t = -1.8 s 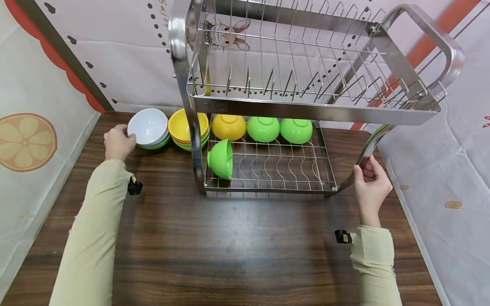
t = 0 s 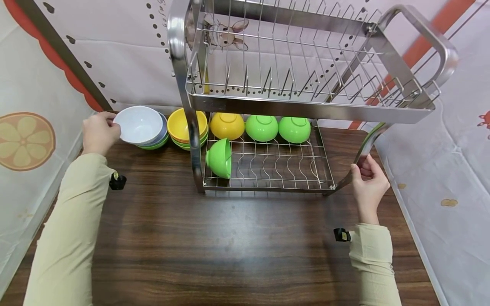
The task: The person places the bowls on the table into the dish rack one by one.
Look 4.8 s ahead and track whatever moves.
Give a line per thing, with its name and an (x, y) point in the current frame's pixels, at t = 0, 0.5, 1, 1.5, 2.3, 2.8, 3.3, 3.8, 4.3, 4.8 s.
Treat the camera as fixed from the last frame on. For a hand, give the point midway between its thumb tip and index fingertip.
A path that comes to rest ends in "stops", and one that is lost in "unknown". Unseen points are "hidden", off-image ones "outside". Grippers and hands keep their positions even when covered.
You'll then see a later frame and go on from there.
white bowl: (138, 125) (139, 136) (143, 154) (157, 175) (200, 196) (227, 201) (239, 204) (244, 202) stops
left hand: (108, 120) (109, 127) (119, 141) (138, 156) (182, 175) (209, 180) (219, 186) (223, 185) stops
right hand: (359, 159) (359, 159) (359, 159) (359, 159) (359, 159) (359, 159) (358, 160) (276, 196) (249, 225) (253, 223)

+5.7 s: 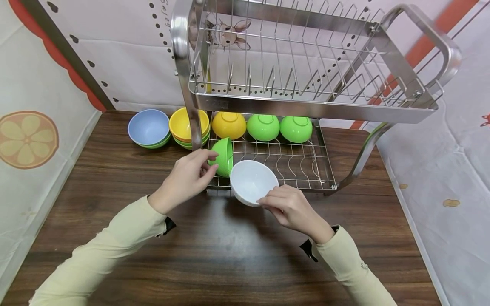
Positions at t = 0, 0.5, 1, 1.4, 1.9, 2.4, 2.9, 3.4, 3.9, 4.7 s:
white bowl: (253, 183) (251, 170) (247, 159) (248, 157) (243, 159) (241, 160) (237, 158) stops
left hand: (213, 162) (188, 146) (193, 144) stops
right hand: (257, 207) (259, 189) (256, 173) (256, 167) (250, 166) (246, 167) (239, 166) (235, 168) (234, 171) (289, 161)

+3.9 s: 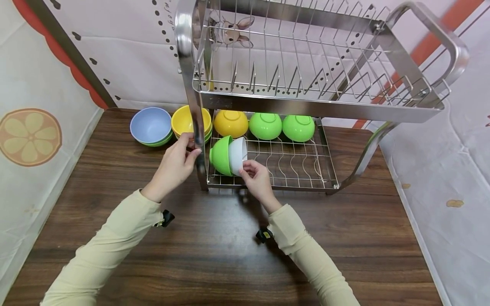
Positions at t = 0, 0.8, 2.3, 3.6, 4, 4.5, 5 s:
left hand: (195, 143) (195, 143) (194, 144) (128, 117) (127, 123) (128, 127) (125, 127)
right hand: (236, 169) (292, 160) (364, 158) stops

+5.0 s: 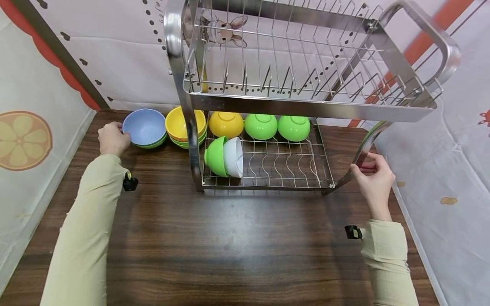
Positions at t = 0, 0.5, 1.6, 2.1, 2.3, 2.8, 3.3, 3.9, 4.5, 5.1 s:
blue bowl: (144, 127) (144, 128) (135, 124) (136, 132) (137, 139) (140, 161) (151, 183) (177, 199) (201, 200) (224, 198)
left hand: (118, 129) (115, 126) (103, 118) (102, 122) (104, 127) (116, 144) (136, 162) (160, 178) (180, 182) (202, 181)

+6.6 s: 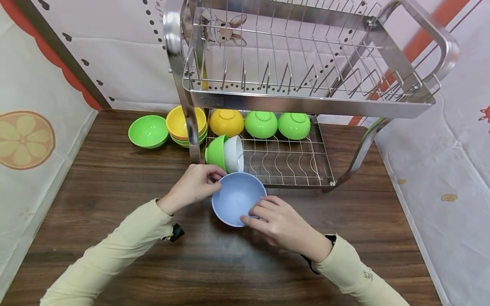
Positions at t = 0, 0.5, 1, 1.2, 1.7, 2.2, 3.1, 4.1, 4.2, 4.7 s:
blue bowl: (239, 200) (239, 200) (240, 200) (243, 197) (247, 186) (253, 165) (253, 155) (249, 156) stops
left hand: (219, 181) (220, 182) (221, 181) (217, 175) (187, 151) stops
right hand: (244, 222) (243, 227) (245, 226) (248, 223) (252, 208) (266, 179) (263, 159) (254, 160) stops

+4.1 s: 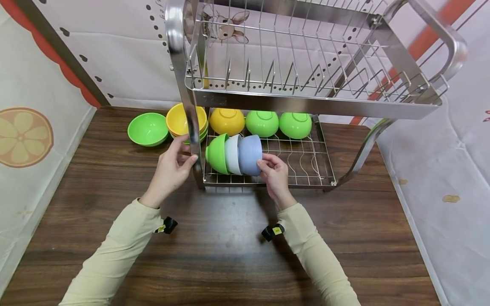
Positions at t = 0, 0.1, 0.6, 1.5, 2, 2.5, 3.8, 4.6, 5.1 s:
left hand: (190, 147) (190, 147) (190, 147) (190, 147) (189, 147) (190, 147) (172, 125) (127, 118) (123, 130)
right hand: (255, 159) (253, 160) (252, 161) (275, 162) (347, 156) (361, 156) stops

